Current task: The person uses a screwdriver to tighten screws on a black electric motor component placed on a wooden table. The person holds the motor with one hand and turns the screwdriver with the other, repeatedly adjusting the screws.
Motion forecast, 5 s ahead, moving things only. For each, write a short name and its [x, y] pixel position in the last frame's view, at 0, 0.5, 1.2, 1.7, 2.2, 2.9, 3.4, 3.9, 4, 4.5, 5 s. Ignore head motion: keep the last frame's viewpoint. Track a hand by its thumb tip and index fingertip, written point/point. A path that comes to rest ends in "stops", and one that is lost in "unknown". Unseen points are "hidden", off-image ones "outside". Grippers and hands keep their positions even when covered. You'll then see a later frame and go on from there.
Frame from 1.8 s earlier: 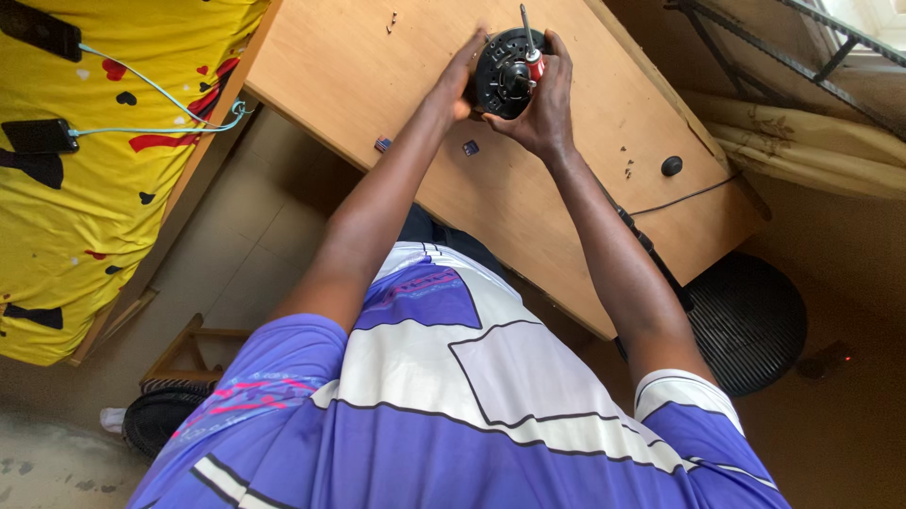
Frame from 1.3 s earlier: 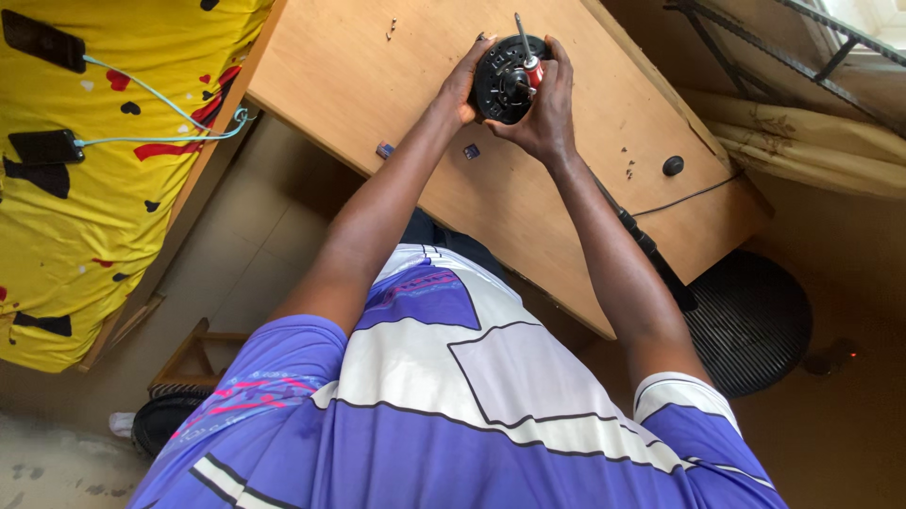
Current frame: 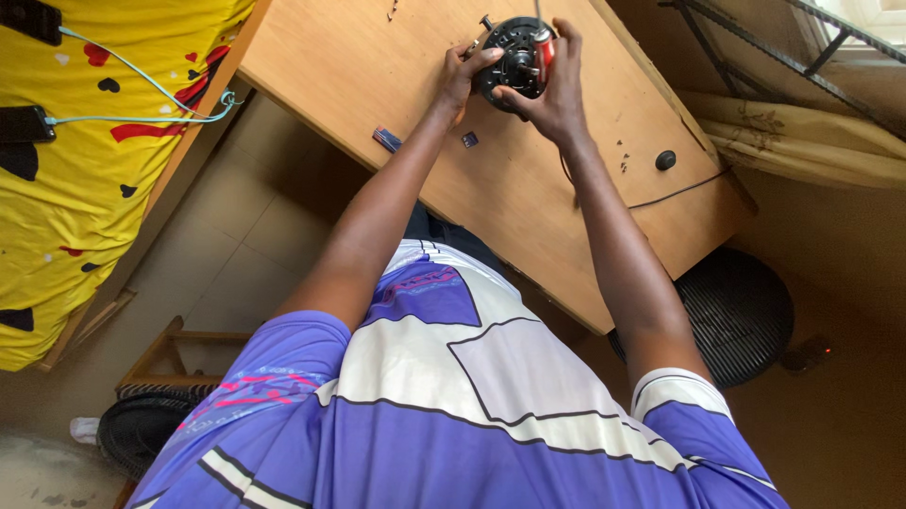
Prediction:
red and white screwdriver: [542, 40] [543, 43] [386, 13] [381, 38] [372, 32] [588, 13] [530, 2] [536, 6] [535, 6] [533, 4] [526, 6]
black fan motor on stand: [515, 62] [516, 63] [538, 70] [535, 67] [534, 72] [530, 72] stops
left hand: [494, 53]/[490, 44] [499, 53]/[503, 58] [491, 67]/[489, 62] [494, 64]/[497, 61] [498, 64]/[502, 64] [503, 57]/[488, 54] stops
right hand: [495, 101]/[544, 33] [496, 104]/[547, 37] [391, 15]/[396, 9] [384, 34]/[397, 29] [384, 42]/[389, 31] [551, 39]/[551, 35] [509, 29]/[510, 26] stops

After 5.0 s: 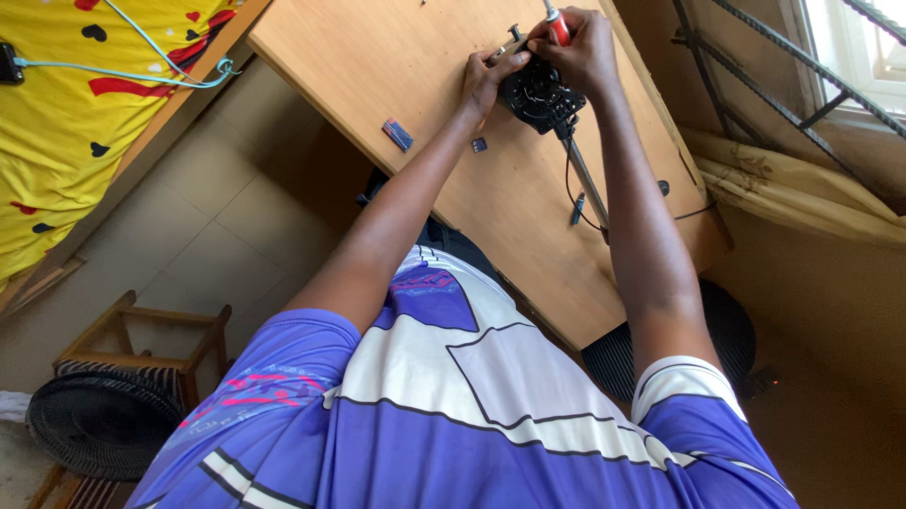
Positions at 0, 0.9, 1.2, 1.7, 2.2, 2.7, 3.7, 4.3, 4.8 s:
red and white screwdriver: [553, 17] [568, 70] [567, 65] [569, 68] [568, 63] [567, 63] [565, 41] [561, 37] [561, 33]
left hand: [523, 59]/[498, 55] [521, 59]/[509, 60] [523, 57]/[504, 55] [521, 57]/[513, 61] [521, 55]/[503, 52] [521, 56]/[506, 55] [520, 60]/[518, 64] stops
right hand: [532, 40]/[536, 35] [575, 81]/[581, 63] [574, 79]/[580, 59] [577, 79]/[581, 60] [577, 76]/[582, 55] [575, 76]/[580, 58] [580, 54]/[592, 21] [578, 46]/[598, 18] [577, 35]/[596, 17]

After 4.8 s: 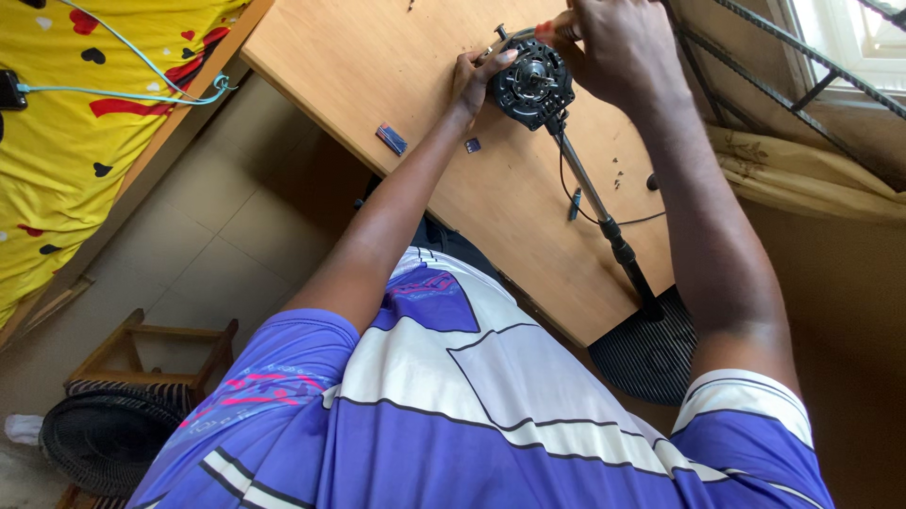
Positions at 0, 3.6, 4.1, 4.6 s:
left hand: [509, 58]/[507, 65] [517, 61]/[525, 70] stops
right hand: [562, 31]/[580, 13] [558, 35]/[573, 45] unknown

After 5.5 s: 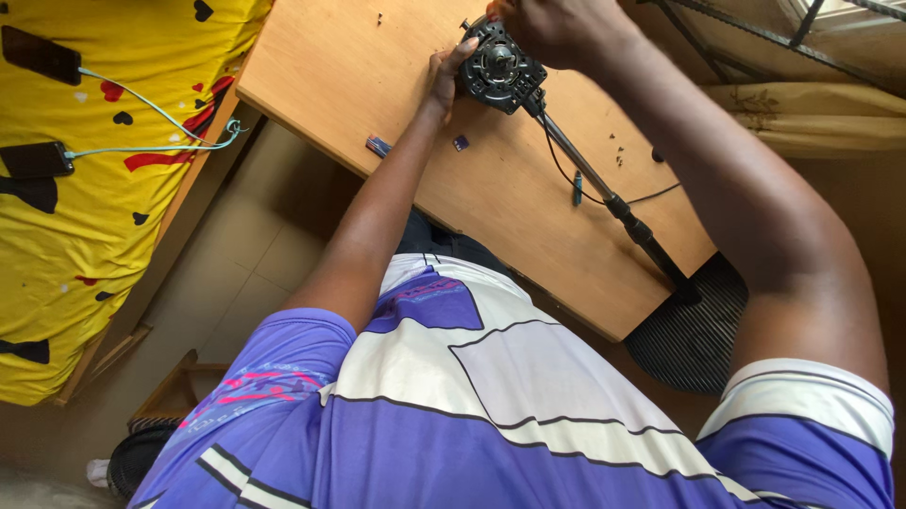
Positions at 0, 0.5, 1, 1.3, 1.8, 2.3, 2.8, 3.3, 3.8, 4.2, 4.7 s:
red and white screwdriver: [494, 11] [493, 16] [491, 15] [490, 14] [493, 19] hidden hidden hidden [490, 41] hidden hidden
black fan motor on stand: [498, 65] [497, 67] [497, 68] [497, 68] [497, 67] [490, 72] [475, 80] [484, 77] [487, 80] stops
left hand: [472, 45]/[486, 57] [472, 45]/[485, 59] [473, 47]/[485, 60] [472, 47]/[486, 61] [474, 47]/[478, 55] [464, 49]/[477, 53] [452, 52]/[462, 59] [459, 57]/[470, 63] [463, 57]/[472, 69] [464, 60]/[473, 72] [467, 64]/[473, 79]
right hand: [507, 1]/[518, 12] [514, 13]/[524, 19] [491, 16]/[526, 10] [502, 13]/[508, 2] [502, 22]/[514, 4] [494, 17]/outside [452, 32]/[468, 6] [477, 41]/[510, 15] [489, 38]/[496, 12] [482, 24]/[505, 1] [471, 9]/outside

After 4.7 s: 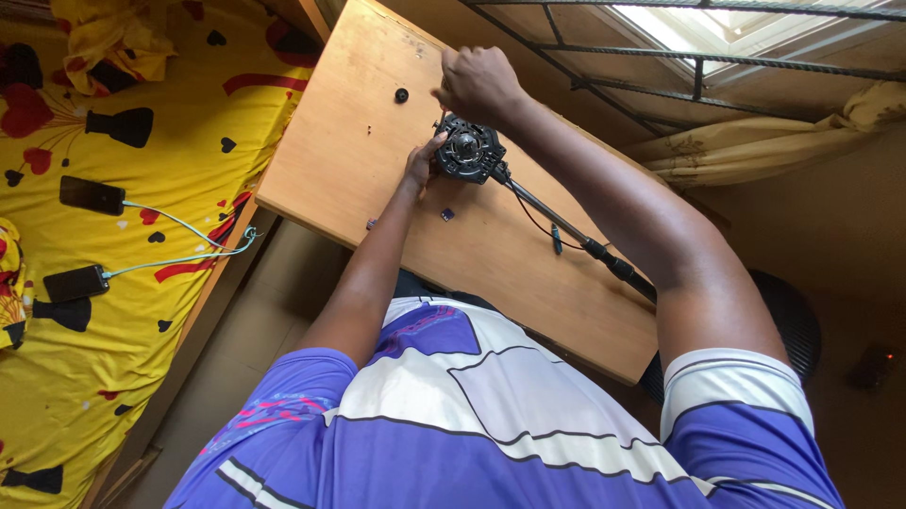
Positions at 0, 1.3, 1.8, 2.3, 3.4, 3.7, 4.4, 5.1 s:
red and white screwdriver: hidden hidden [484, 93] [573, 206] [527, 141] [526, 141] [513, 139] [497, 140]
black fan motor on stand: [467, 147] [470, 148] [470, 141] [459, 144] [455, 136] [454, 135] [459, 136] [446, 138]
left hand: [443, 136]/[451, 148] [446, 130]/[453, 143] [448, 129]/[452, 143] [438, 134]/[438, 134] [474, 163]/[413, 118] [481, 157]/[424, 112] [483, 159]/[428, 110] [441, 166]/[440, 158]
right hand: [435, 92]/[458, 74] [435, 92]/[473, 98] [514, 74]/[530, 97] [567, 222]/[559, 220] [494, 152]/[507, 154] [490, 150]/[506, 153] [470, 171]/[495, 136] [473, 168]/[489, 150]

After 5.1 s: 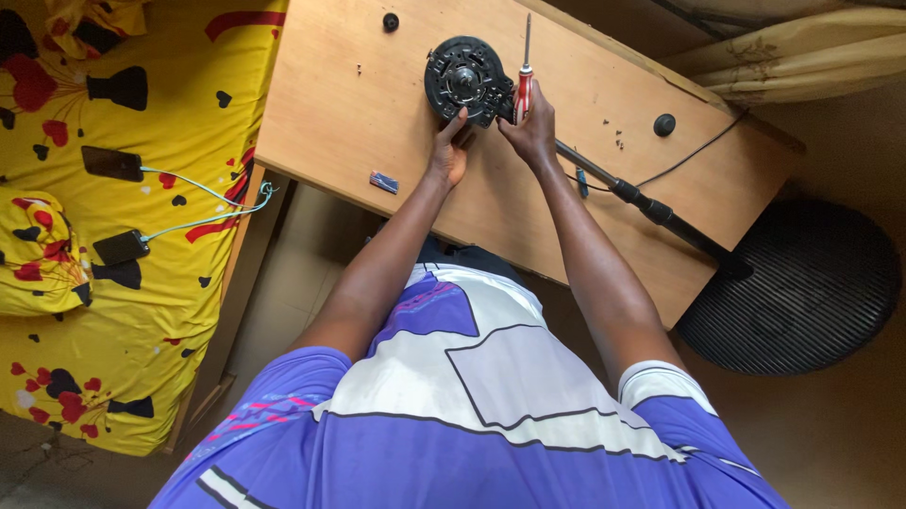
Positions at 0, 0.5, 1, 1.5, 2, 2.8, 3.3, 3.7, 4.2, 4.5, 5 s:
red and white screwdriver: [525, 78] [525, 73] [519, 78] [519, 77] [531, 73] [533, 68] [451, 70] [407, 56] [366, 44] [364, 45] [357, 62]
black fan motor on stand: [466, 81] [465, 75] [462, 78] [460, 80] [464, 78] [465, 78] [462, 78] [487, 58] [475, 63] [477, 61] [483, 64]
left hand: [464, 115]/[465, 102] [476, 114]/[472, 101] [473, 114]/[475, 106] [474, 112]/[481, 109] [476, 110]/[479, 104] [481, 110]/[477, 97] [484, 110]/[482, 98] [494, 105]/[493, 90] [491, 101]/[492, 89] [488, 100]/[491, 89] [496, 99]/[500, 89]
right hand: [498, 117]/[516, 93] [495, 113]/[516, 90] [481, 130]/[511, 90] [479, 126]/[510, 95] [493, 120]/[512, 83] [500, 110]/[510, 81] [442, 82]/[445, 75] [350, 48]/[365, 40] [351, 65]/[368, 55] [355, 62]/[367, 56] [345, 71]/[354, 68]

